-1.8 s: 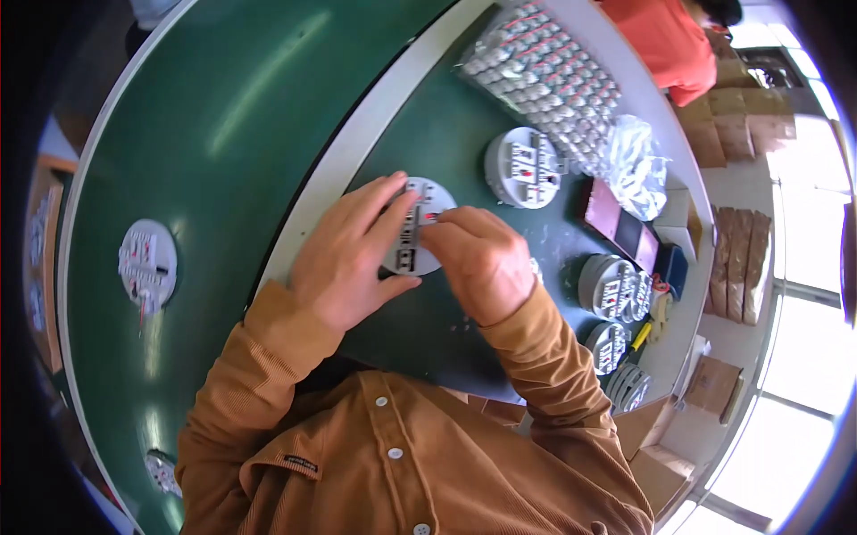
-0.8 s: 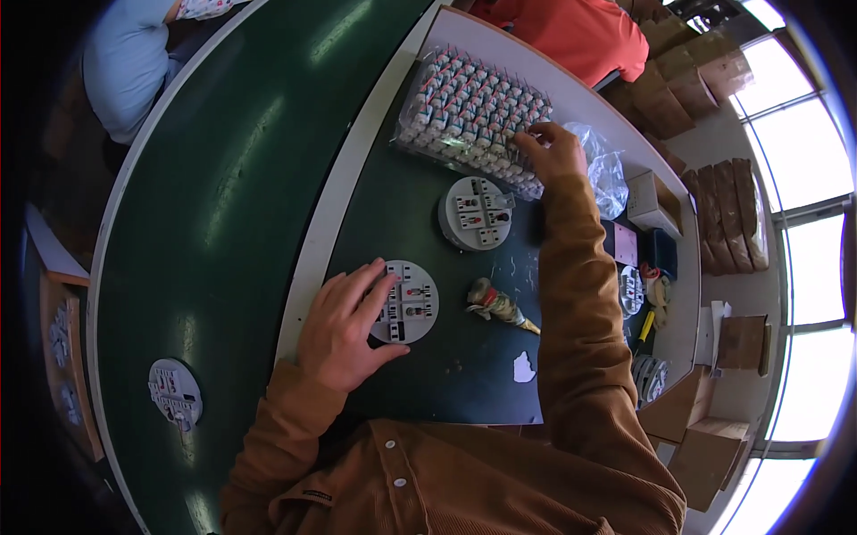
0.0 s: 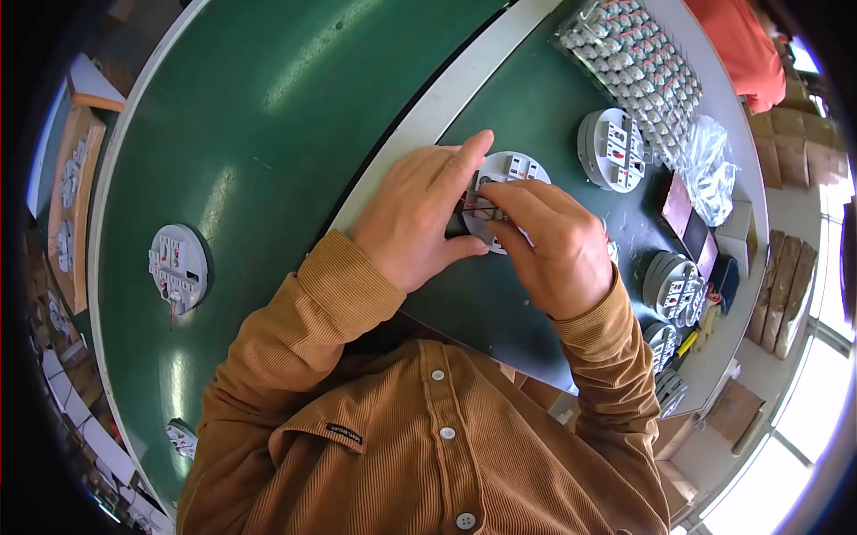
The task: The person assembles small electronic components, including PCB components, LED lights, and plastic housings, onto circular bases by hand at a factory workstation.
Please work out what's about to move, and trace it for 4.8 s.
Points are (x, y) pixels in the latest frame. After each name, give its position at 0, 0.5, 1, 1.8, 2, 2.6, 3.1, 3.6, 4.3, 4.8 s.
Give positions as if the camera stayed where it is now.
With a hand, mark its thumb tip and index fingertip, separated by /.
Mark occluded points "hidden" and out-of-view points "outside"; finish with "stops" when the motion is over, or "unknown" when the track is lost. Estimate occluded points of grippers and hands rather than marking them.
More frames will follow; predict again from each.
round gray plastic base: (506, 201) (504, 195) (511, 202) (515, 191) (521, 194) (517, 189) (510, 177) (507, 195) (503, 220) (520, 202)
glue tube with yellow nozzle: (612, 250) (605, 247) (599, 245) (587, 229) (602, 210) (573, 217) (574, 225) (575, 232) (581, 252) (588, 244)
small motor with wires: (487, 207) (469, 209) (481, 208) hidden hidden hidden hidden hidden hidden hidden
left hand: (471, 241)/(493, 139) (470, 239)/(495, 144) (463, 224)/(485, 185) (491, 228)/(527, 173) (493, 232)/(531, 177) (493, 233)/(526, 182) (488, 213)/(518, 168) (505, 217)/(512, 201) (492, 241)/(501, 233) (503, 250)/(535, 196)
right hand: (501, 231)/(487, 205) (495, 226)/(473, 199) (588, 258)/(597, 227) (587, 243)/(585, 218) (571, 220)/(558, 196) (572, 239)/(568, 224) (549, 198)/(541, 181) (555, 232)/(571, 203) (543, 233)/(564, 205) (574, 248)/(569, 223)

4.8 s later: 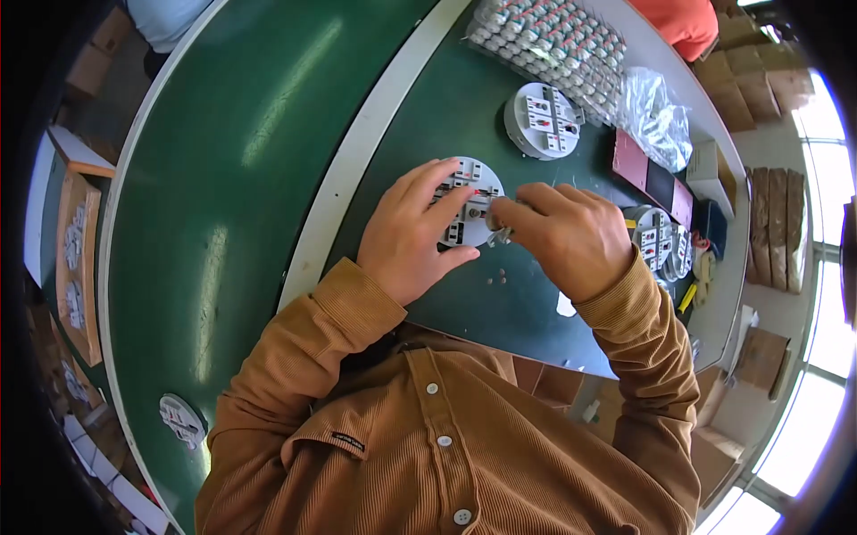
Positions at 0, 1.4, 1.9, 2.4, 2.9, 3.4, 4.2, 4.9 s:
round gray plastic base: (463, 201) (460, 210) (465, 208) (460, 207) (449, 205) (456, 191) (454, 191) (444, 190)
glue tube with yellow nozzle: (529, 221) (486, 214) (546, 221) (550, 221) stops
left hand: (462, 250)/(475, 191) (471, 252)/(472, 198) (472, 242)/(475, 205) (458, 256)/(462, 188) (440, 252)/(452, 186) (451, 237)/(443, 175) (432, 222)/(429, 219) (430, 243)/(422, 181)
right hand: (525, 230)/(511, 207) (515, 225)/(505, 201) (537, 230)/(536, 198) (487, 229)/(472, 218) (466, 227)/(463, 224) (529, 148)/(446, 127) (509, 164)/(444, 127) (498, 153)/(431, 142)

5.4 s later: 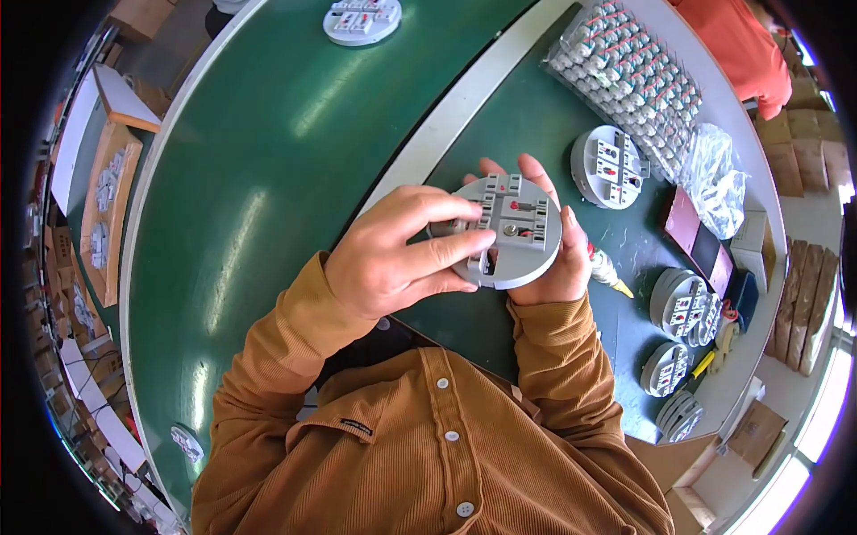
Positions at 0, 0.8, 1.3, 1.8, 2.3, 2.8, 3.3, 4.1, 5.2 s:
round gray plastic base: (503, 231) (541, 212) (548, 220) (510, 216) (517, 241) (467, 231) (442, 231) (476, 228) (338, 91)
round gray plastic base: (362, 20) (362, 20) (362, 20) (362, 20) (362, 20) (362, 20) (362, 20) (362, 20) (258, 196)
small motor with wires: hidden hidden hidden (472, 208) hidden hidden hidden hidden (297, 148)
left hand: (470, 275)/(484, 225) (470, 271)/(462, 260) (475, 261)/(491, 240) (474, 275)/(475, 205) (480, 248)/(477, 202) (440, 172)/(422, 217) (440, 168)/(416, 219) (437, 170)/(414, 222) (249, 161)/(250, 159)
right hand: (575, 202)/(516, 158) (519, 282)/(537, 166) (565, 252)/(534, 171) unknown

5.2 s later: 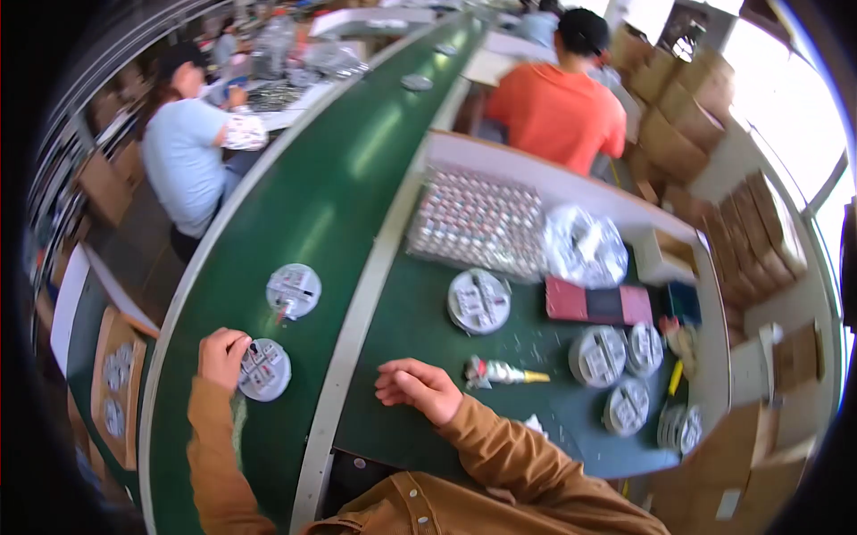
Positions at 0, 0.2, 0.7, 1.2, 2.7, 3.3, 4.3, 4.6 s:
round gray plastic base: (262, 369) (350, 393) (393, 401) (414, 409) (403, 416) (402, 405) (410, 385) (411, 378)
glue tube with yellow nozzle: (499, 373) (499, 373) (499, 373) (499, 373) (499, 373) (499, 373) (437, 391) (435, 342)
small motor with wires: hidden hidden hidden hidden (458, 255) (387, 417) (396, 397) hidden
left hand: (249, 351)/(249, 350) (315, 373)/(318, 364) (355, 401)/(370, 379) (423, 440)/(402, 389) (421, 446)/(399, 394) (403, 435)/(372, 380) (399, 408)/(390, 380) (402, 410)/(389, 376)
right hand: (397, 374)/(378, 368) (416, 424)/(400, 410) (558, 246)/(559, 246) (574, 214)/(575, 210) (459, 256)/(473, 238) (403, 424)/(387, 415) (451, 397)/(425, 373) (403, 390)/(385, 385)

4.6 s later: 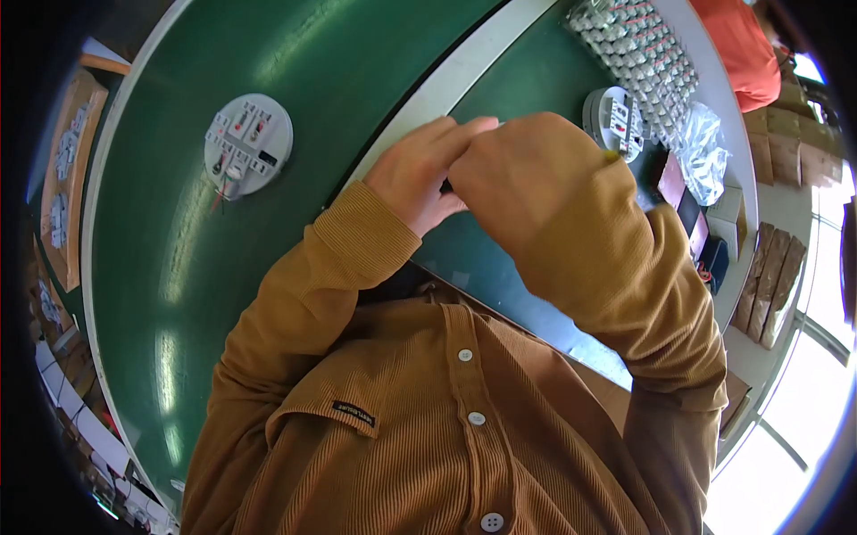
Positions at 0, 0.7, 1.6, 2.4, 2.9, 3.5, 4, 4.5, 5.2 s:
round gray plastic base: (506, 172) (515, 155) (536, 147) (510, 161) (499, 130) (501, 129) (503, 127) (504, 128) (296, 6)
glue tube with yellow nozzle: (603, 156) (600, 162) (608, 197) stops
left hand: (471, 207)/(488, 155) (486, 196)/(513, 133) (520, 199)/(551, 136) (520, 173)/(538, 139) (500, 86)/(478, 104) (504, 82)/(480, 108) (498, 66)/(464, 112) (484, 63)/(461, 109) (292, 14)/(276, 6)
right hand: (509, 186)/(485, 166) (552, 172)/(548, 159) (600, 128)/(533, 88) (569, 136)/(516, 102) (554, 141)/(523, 121) (559, 143)/(525, 122) stops

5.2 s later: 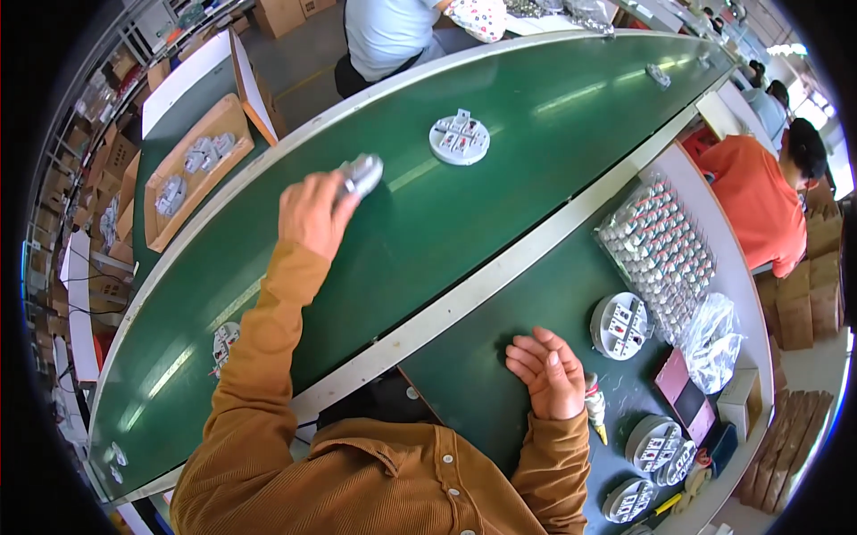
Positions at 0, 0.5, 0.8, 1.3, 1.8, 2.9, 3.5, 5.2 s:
round gray plastic base: (358, 177) (332, 196) (317, 208) stops
round gray plastic base: (459, 139) (430, 144) (442, 263) (527, 346) (545, 328) (500, 366) (499, 367) (497, 381)
small motor with wires: hidden hidden hidden hidden hidden hidden (667, 277) (472, 384)
left hand: (349, 190)/(338, 176) (436, 122)/(441, 117) (416, 228)/(420, 221) (502, 331)/(500, 327) (536, 321)/(530, 305) (482, 399)/(519, 340) (482, 400)/(507, 342) (462, 403)/(484, 360)
right hand: (552, 353)/(535, 329) (531, 352)/(516, 328) (528, 368)/(518, 342) (728, 300)/(724, 297) (571, 213)/(582, 205) (506, 394)/(506, 371) (668, 279)/(681, 280) (583, 431)/(608, 400)

